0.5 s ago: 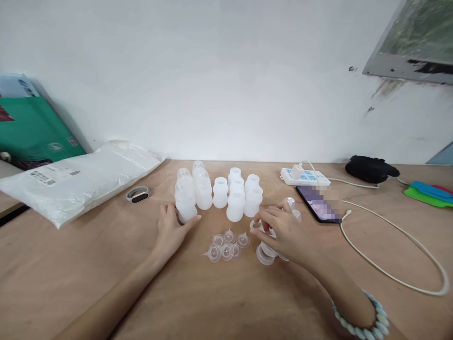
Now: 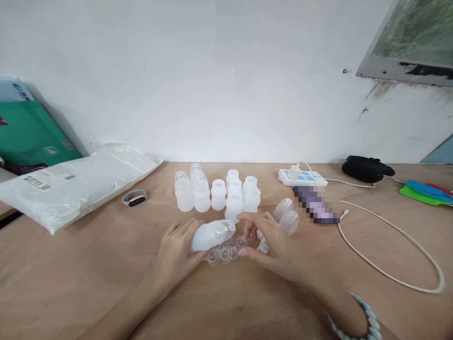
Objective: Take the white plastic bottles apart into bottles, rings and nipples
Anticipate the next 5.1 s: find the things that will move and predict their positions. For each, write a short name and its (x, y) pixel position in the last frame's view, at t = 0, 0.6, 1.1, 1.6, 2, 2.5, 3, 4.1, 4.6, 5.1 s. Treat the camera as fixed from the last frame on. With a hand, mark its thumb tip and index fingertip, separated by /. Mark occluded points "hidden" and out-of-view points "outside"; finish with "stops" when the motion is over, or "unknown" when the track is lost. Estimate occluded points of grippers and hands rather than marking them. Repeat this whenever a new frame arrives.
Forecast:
clear silicone nipple: (213, 256) (213, 256) (213, 256) (213, 256) (213, 256) (213, 256) (213, 256) (213, 256) (213, 256) (209, 311)
white plastic bottle: (203, 237) (209, 254) (210, 253) (210, 255) (209, 253) (206, 252) (210, 254) (202, 244) (212, 257) (195, 231)
clear dome cap: (226, 229) (242, 255) (244, 254) (244, 255) (244, 251) (239, 249) (243, 246) (284, 204) (288, 208) (288, 208)
translucent screw ring: (218, 231) (224, 253) (226, 253) (226, 253) (226, 251) (223, 249) (228, 251) (219, 240) (229, 254) (206, 221)
clear silicone nipple: hidden hidden hidden hidden hidden hidden hidden (234, 236) (242, 254) (215, 212)
left hand: (205, 241)/(204, 235) (212, 252)/(215, 240) (209, 250)/(216, 240) (210, 248)/(216, 240) (210, 247)/(215, 240) (212, 251)/(212, 243) (214, 255)/(217, 248) (202, 243)/(207, 238) (209, 252)/(216, 244) (199, 235)/(199, 226)
right hand: (238, 247)/(236, 223) (220, 275)/(231, 255) (224, 274)/(234, 252) (222, 276)/(236, 252) (225, 270)/(235, 246) (228, 268)/(224, 242) (235, 259)/(235, 243) (279, 211)/(272, 210) (216, 274)/(226, 248) (206, 314)/(219, 311)

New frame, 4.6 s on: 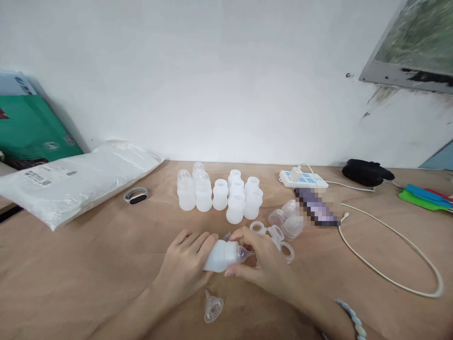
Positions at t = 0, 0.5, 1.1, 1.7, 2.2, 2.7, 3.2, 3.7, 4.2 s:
clear silicone nipple: (212, 308) (211, 310) (237, 237) (236, 233) stops
white plastic bottle: (216, 256) (198, 230) (199, 231) (210, 249) (213, 255) (208, 249) (214, 251) (194, 218) (219, 226)
translucent screw ring: (232, 253) (209, 220) (210, 221) (228, 247) (230, 253) (226, 245) (232, 249) (243, 234) (245, 233)
clear silicone nipple: (245, 254) (218, 211) (219, 212) (241, 245) (242, 253) (239, 245) (241, 249) (253, 235) (255, 234)
left hand: (211, 251)/(218, 243) (201, 234)/(201, 225) (200, 236)/(204, 217) (206, 245)/(212, 237) (214, 251)/(216, 246) (207, 244)/(211, 241) (208, 243)/(212, 238) (200, 217)/(199, 205) (204, 228)/(201, 218)
right hand: (219, 274)/(229, 248) (208, 313)/(221, 311) (244, 231)/(243, 242) (220, 272)/(229, 241) (224, 269)/(225, 250) (226, 261)/(223, 229) (224, 261)/(222, 236) (245, 236)/(237, 223) (245, 237)/(238, 221)

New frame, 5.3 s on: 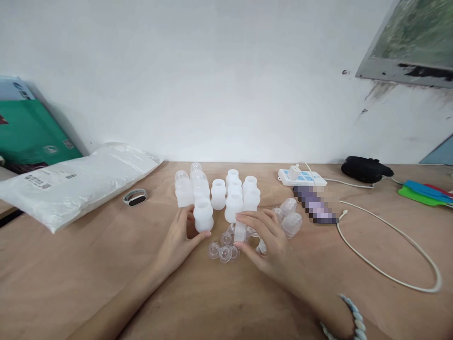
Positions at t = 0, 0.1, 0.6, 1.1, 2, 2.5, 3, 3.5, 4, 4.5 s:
white plastic bottle: (203, 215) (203, 215) (210, 211) (219, 200) stops
translucent screw ring: (240, 231) (241, 230) (242, 229) (242, 229) (224, 250) (223, 261) (276, 200) (257, 232) (254, 240) (252, 246)
clear silicone nipple: (251, 232) (252, 231) (253, 230) (253, 231) (235, 251) (235, 258) (218, 236) (212, 228) (212, 239) (212, 236)
left hand: (207, 228)/(199, 212) (202, 224)/(191, 220) (205, 228)/(210, 230) (212, 233)/(219, 216) (226, 245)/(230, 257) (232, 255)/(221, 267) (216, 236)/(214, 246) (209, 226)/(208, 236) (206, 233)/(204, 241) (203, 193)/(195, 170)
right hand: (238, 237)/(236, 220) (239, 236)/(237, 219) (240, 236)/(238, 219) (240, 234)/(238, 219) (229, 261)/(224, 254) (222, 279)/(220, 247) (276, 203)/(272, 195) (255, 237)/(255, 229) (252, 253)/(251, 239) (249, 262)/(250, 241)

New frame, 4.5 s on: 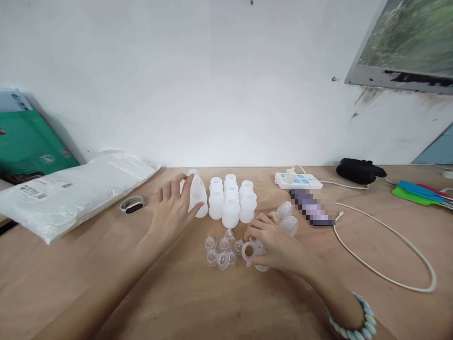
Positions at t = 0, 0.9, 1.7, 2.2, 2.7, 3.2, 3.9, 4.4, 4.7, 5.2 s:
white plastic bottle: (199, 203) (219, 234) (220, 286) (201, 227) (199, 227) (215, 249) (214, 250) (216, 249) (215, 249) (198, 221)
clear dome cap: (196, 183) (243, 231) (264, 244) (283, 202) (281, 213) (284, 210) stops
translucent screw ring: (197, 192) (232, 231) (251, 251) (208, 210) (206, 213) (230, 242) (229, 245) (228, 244) (231, 245) (242, 231)
clear silicone nipple: hidden hidden hidden (215, 200) (212, 204) (242, 239) (240, 242) (240, 241) (245, 239) (254, 234)
left hand: (200, 199)/(191, 176) (221, 237)/(242, 226) (249, 296)/(247, 278) (222, 235)/(217, 216) (217, 231)/(212, 212) (219, 249)/(220, 234) (214, 250)/(220, 236) (214, 247)/(217, 235) (213, 252)/(220, 238) (201, 222)/(201, 209)
right hand: (247, 267)/(248, 246) (236, 250)/(236, 223) (258, 231)/(256, 245) (279, 197)/(283, 199) (268, 204)/(273, 202) (231, 259)/(230, 229) (227, 259)/(226, 227) (229, 258)/(225, 231) (233, 250)/(224, 238) (244, 237)/(238, 225)

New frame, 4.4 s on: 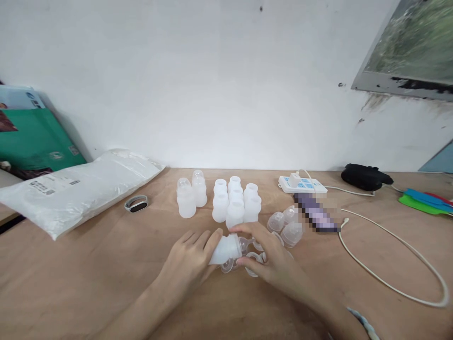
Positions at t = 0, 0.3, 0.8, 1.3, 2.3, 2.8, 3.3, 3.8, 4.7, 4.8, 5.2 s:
white plastic bottle: (221, 251) (221, 252) (202, 222) (209, 217) (219, 216) stops
translucent screw ring: (234, 246) (239, 248) (249, 234) (247, 235) (245, 235) (238, 242) (231, 251) (234, 257) (261, 236) (261, 236) (261, 243)
clear silicone nipple: (245, 245) (250, 242) (260, 238) (257, 237) (255, 237) (248, 243) (240, 253) (228, 259) (214, 233) (214, 236) (219, 238)
left hand: (218, 249)/(222, 237) (217, 254)/(224, 241) (205, 224)/(205, 210) (210, 228)/(203, 220) (217, 228)/(218, 243) (222, 236)/(227, 240) (236, 251)/(233, 263) (235, 253)/(225, 265) (213, 227)/(210, 240) (213, 228)/(210, 241) (215, 232)/(212, 245)
right hand: (234, 261)/(230, 233) (238, 254)/(230, 241) (250, 240)/(244, 227) (248, 241)/(244, 227) (245, 242)/(240, 227) (236, 254)/(241, 245) (235, 262)/(233, 261) (231, 278)/(226, 250) (257, 240)/(252, 234) (257, 241)/(252, 234) (256, 248)/(251, 240)

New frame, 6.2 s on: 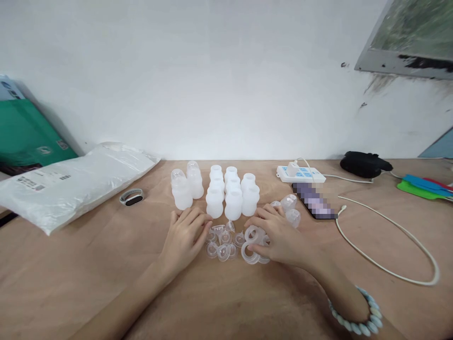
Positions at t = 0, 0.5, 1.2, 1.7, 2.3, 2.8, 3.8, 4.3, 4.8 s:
white plastic bottle: (182, 196) (182, 195) (217, 238) (215, 241) (215, 241) (199, 224) (215, 241) stops
clear dome cap: (178, 176) (177, 176) (253, 234) (254, 236) (253, 236) (277, 196) (290, 201) stops
translucent screw ring with nipple: (179, 184) (179, 185) (236, 233) (237, 238) (236, 237) (217, 217) (233, 238) stops
left hand: (208, 222)/(211, 225) (188, 202)/(178, 187) (211, 231)/(218, 221) (212, 240)/(221, 234) (211, 238)/(220, 233) (198, 224)/(202, 215) (210, 236)/(218, 228) (210, 244)/(219, 234) (207, 242)/(217, 232)
right hand: (250, 247)/(247, 234) (244, 246)/(247, 235) (238, 239)/(239, 223) (239, 241)/(243, 239) (237, 241)/(242, 236) (271, 199)/(273, 190) (228, 254)/(229, 229) (230, 252)/(223, 232) (232, 247)/(228, 224)

